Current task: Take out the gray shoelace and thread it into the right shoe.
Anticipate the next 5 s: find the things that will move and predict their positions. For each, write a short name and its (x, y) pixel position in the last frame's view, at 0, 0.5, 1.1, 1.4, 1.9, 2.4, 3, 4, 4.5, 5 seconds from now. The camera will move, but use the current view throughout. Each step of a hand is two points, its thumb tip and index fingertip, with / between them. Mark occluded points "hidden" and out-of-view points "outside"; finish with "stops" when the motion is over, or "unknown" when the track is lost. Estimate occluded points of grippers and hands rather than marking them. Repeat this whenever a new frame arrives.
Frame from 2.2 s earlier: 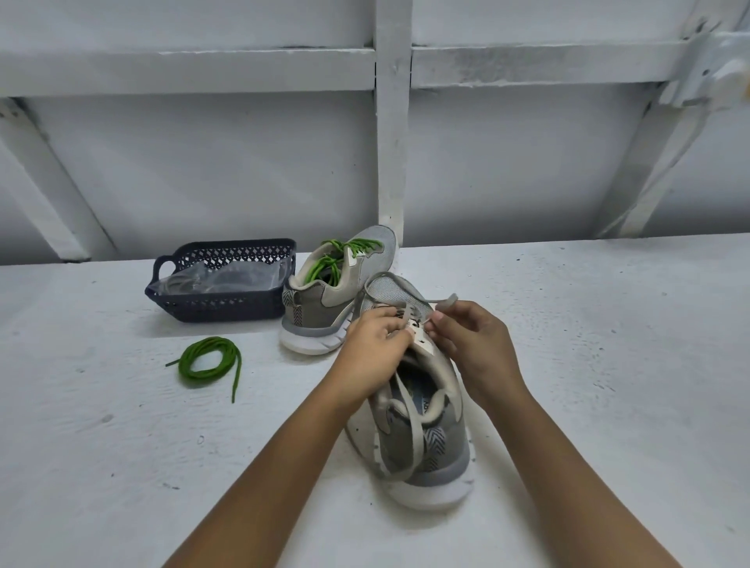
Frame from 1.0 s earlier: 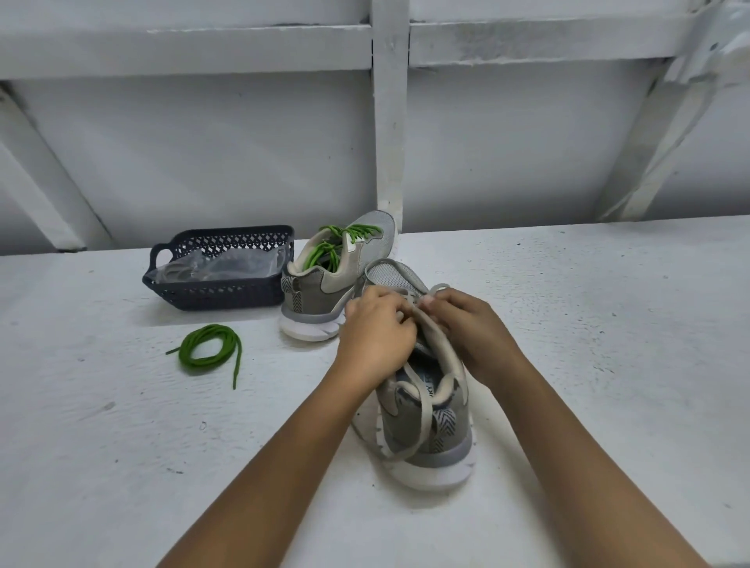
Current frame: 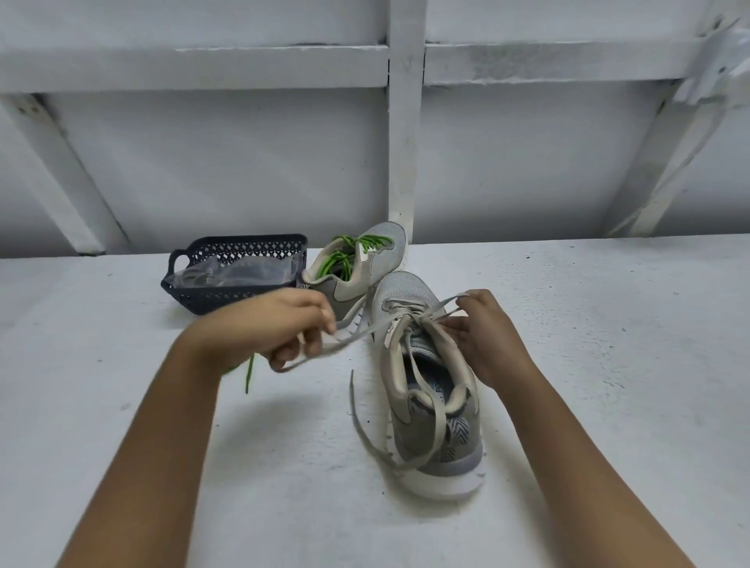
gray shoelace: (408, 316) (428, 315) (413, 318) (413, 321) (411, 323) (409, 313) (410, 310) (394, 308) (403, 308) (406, 307)
left hand: (323, 318)/(327, 336) (420, 307)/(413, 306) (432, 372)/(443, 382) (425, 387)/(443, 395) (396, 372)/(407, 377) (363, 242)/(384, 242) (386, 269)/(401, 290) (373, 297)/(379, 294) (393, 306)/(397, 303) (396, 306)/(400, 303)
right hand: (455, 301)/(453, 300) (448, 312)/(443, 314) (431, 324)/(426, 325) (431, 318)/(426, 320) (432, 319)/(425, 320) (411, 254)/(393, 277) (408, 216)/(399, 242) (398, 306)/(415, 340) (410, 319)/(402, 328) (412, 319)/(402, 326)

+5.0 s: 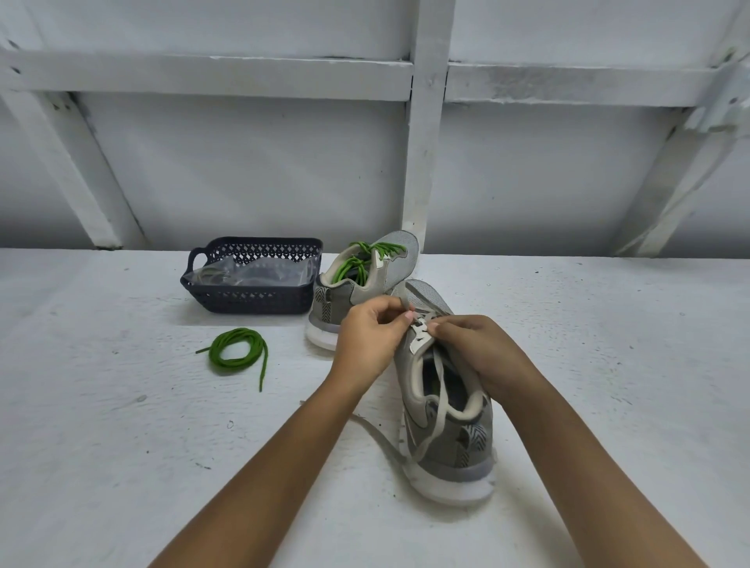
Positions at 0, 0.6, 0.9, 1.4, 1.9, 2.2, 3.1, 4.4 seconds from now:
gray shoelace: (422, 314) (420, 314) (421, 314) (424, 314) (421, 318) (429, 319) (416, 319) (444, 298)
left hand: (411, 313)/(416, 310) (406, 311)/(417, 307) (409, 313)/(417, 309) (413, 315)/(414, 316) (418, 343)/(427, 331) (408, 339)/(418, 322) (406, 341)/(415, 317) (480, 312)/(480, 346)
right hand: (427, 326)/(417, 333) (426, 326)/(417, 333) (426, 326)/(416, 334) (430, 325)/(415, 335) (423, 337)/(418, 340) (451, 314)/(451, 321) (420, 328)/(418, 329) (453, 231)/(447, 229)

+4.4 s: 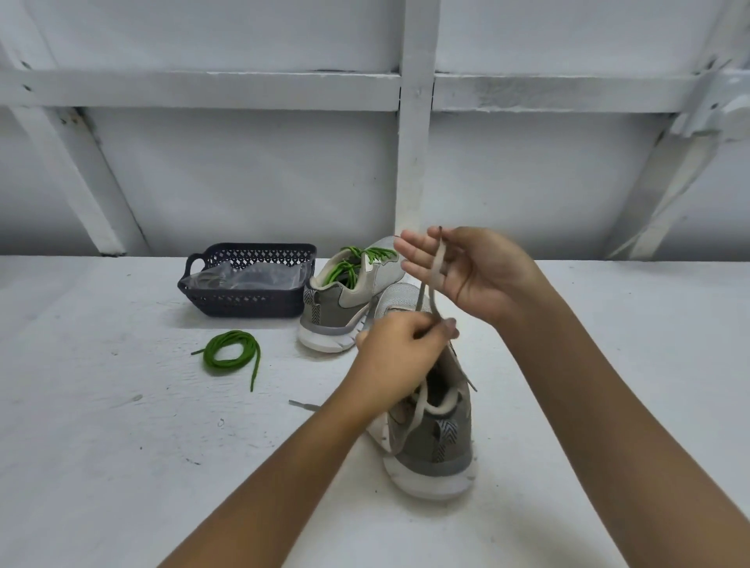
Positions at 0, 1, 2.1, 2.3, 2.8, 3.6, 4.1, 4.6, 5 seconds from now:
gray shoelace: (424, 299) (433, 327) (426, 315) (426, 315) (423, 316) (407, 319) (406, 330) (419, 329) (409, 328)
left hand: (457, 312)/(457, 345) (439, 314)/(426, 331) (435, 327)/(433, 329) (436, 328)/(434, 331) (427, 328)/(428, 324) (359, 301)/(365, 306) (353, 305)/(351, 293) (422, 337)/(415, 349) (419, 368)/(420, 374)
right hand: (432, 235)/(425, 232) (455, 326)/(452, 338) (444, 316)/(442, 310) (442, 314)/(439, 309) (438, 325)/(433, 323) (434, 317)/(436, 335) (435, 323)/(434, 330) (434, 323)/(428, 319) (433, 319)/(425, 320)

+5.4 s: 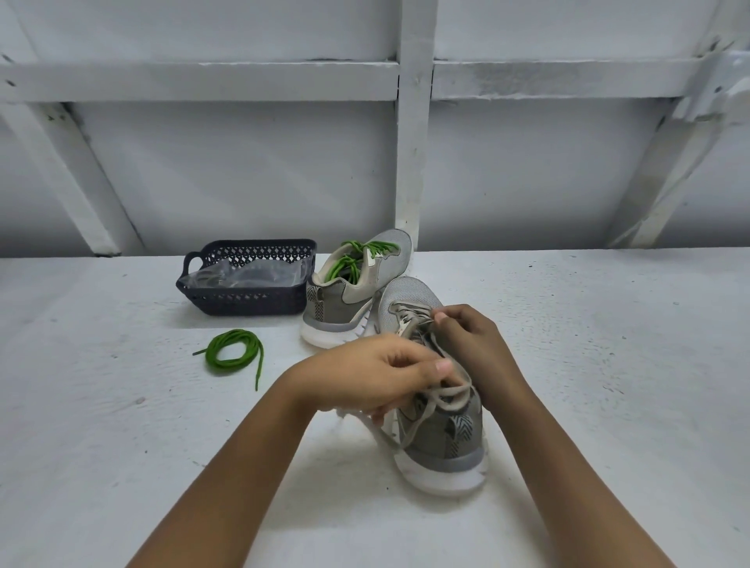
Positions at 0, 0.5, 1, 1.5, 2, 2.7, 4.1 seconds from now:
gray shoelace: (417, 326) (417, 328) (394, 310) (408, 311) (409, 312) (403, 315) (413, 323)
left hand: (457, 361)/(472, 388) (406, 353)/(405, 367) (366, 207)/(401, 202) (375, 236)/(380, 241) (391, 318)/(409, 324) (388, 313)/(400, 313) (402, 333)/(408, 324)
right hand: (437, 314)/(428, 314) (436, 314)/(429, 318) (401, 317)/(376, 309) (420, 266)/(406, 286) (417, 270)/(404, 288) (404, 321)/(408, 331) (433, 321)/(435, 329)

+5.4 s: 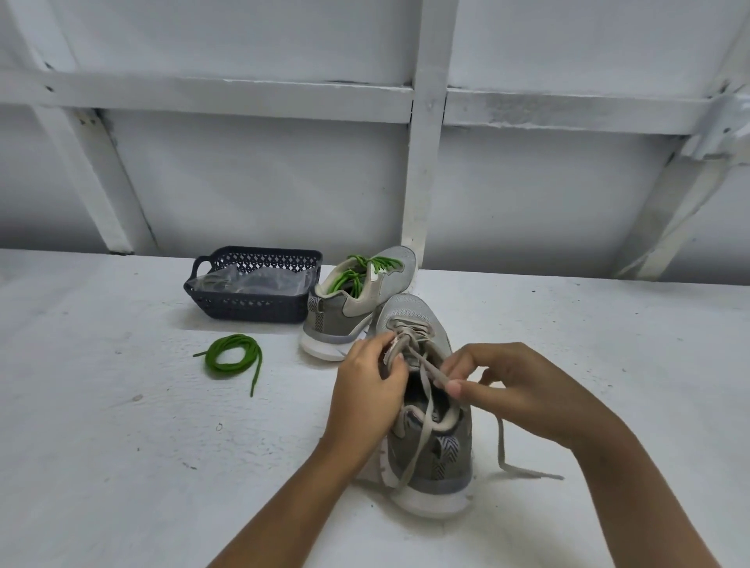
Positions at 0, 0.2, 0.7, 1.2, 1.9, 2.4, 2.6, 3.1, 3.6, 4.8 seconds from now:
gray shoelace: (410, 345) (413, 351) (419, 326) (421, 330) (420, 338) (422, 333) (421, 334) (425, 333) (425, 335) (427, 344)
left hand: (396, 348)/(395, 319) (397, 349)/(396, 321) (476, 347)/(458, 343) (423, 297)/(428, 311) (404, 296)/(401, 319) (435, 353)/(434, 353) (434, 355)/(435, 354) (435, 355)/(435, 355) (427, 356)/(428, 364) (421, 362)/(413, 363)
right hand: (439, 385)/(448, 397) (449, 405)/(456, 413) (425, 272)/(415, 284) (442, 276)/(416, 294) (468, 335)/(456, 333) (454, 339)/(452, 335) (453, 338)/(453, 334) (450, 347)/(450, 351) (436, 351)/(438, 356) (441, 352)/(434, 342)

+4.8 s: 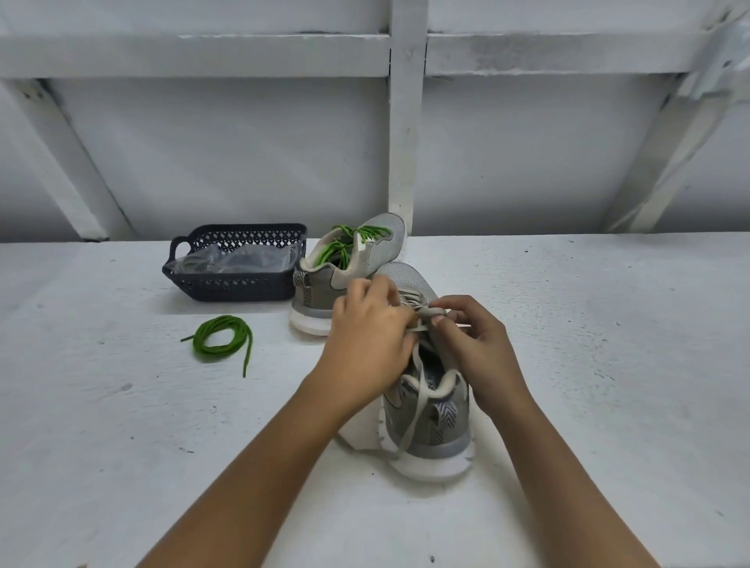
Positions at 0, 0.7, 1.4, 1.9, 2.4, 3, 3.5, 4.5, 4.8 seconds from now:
gray shoelace: (420, 312) (409, 314) (398, 306) (385, 305) (391, 300) (389, 307) (390, 309) (405, 317) (412, 330)
left hand: (414, 330)/(406, 332) (446, 348)/(444, 385) (344, 224)/(385, 243) (352, 222)/(373, 207) (387, 317)/(395, 318) (374, 307)/(377, 309) (377, 308)/(382, 308) (393, 330)/(376, 310) (390, 328)/(375, 303)
right hand: (434, 319)/(427, 309) (433, 315)/(427, 308) (431, 289)/(423, 291) (387, 264)/(376, 288) (397, 229)/(384, 251) (404, 327)/(395, 330) (397, 328)/(390, 325) (470, 295)/(478, 306) (481, 365)/(483, 390)

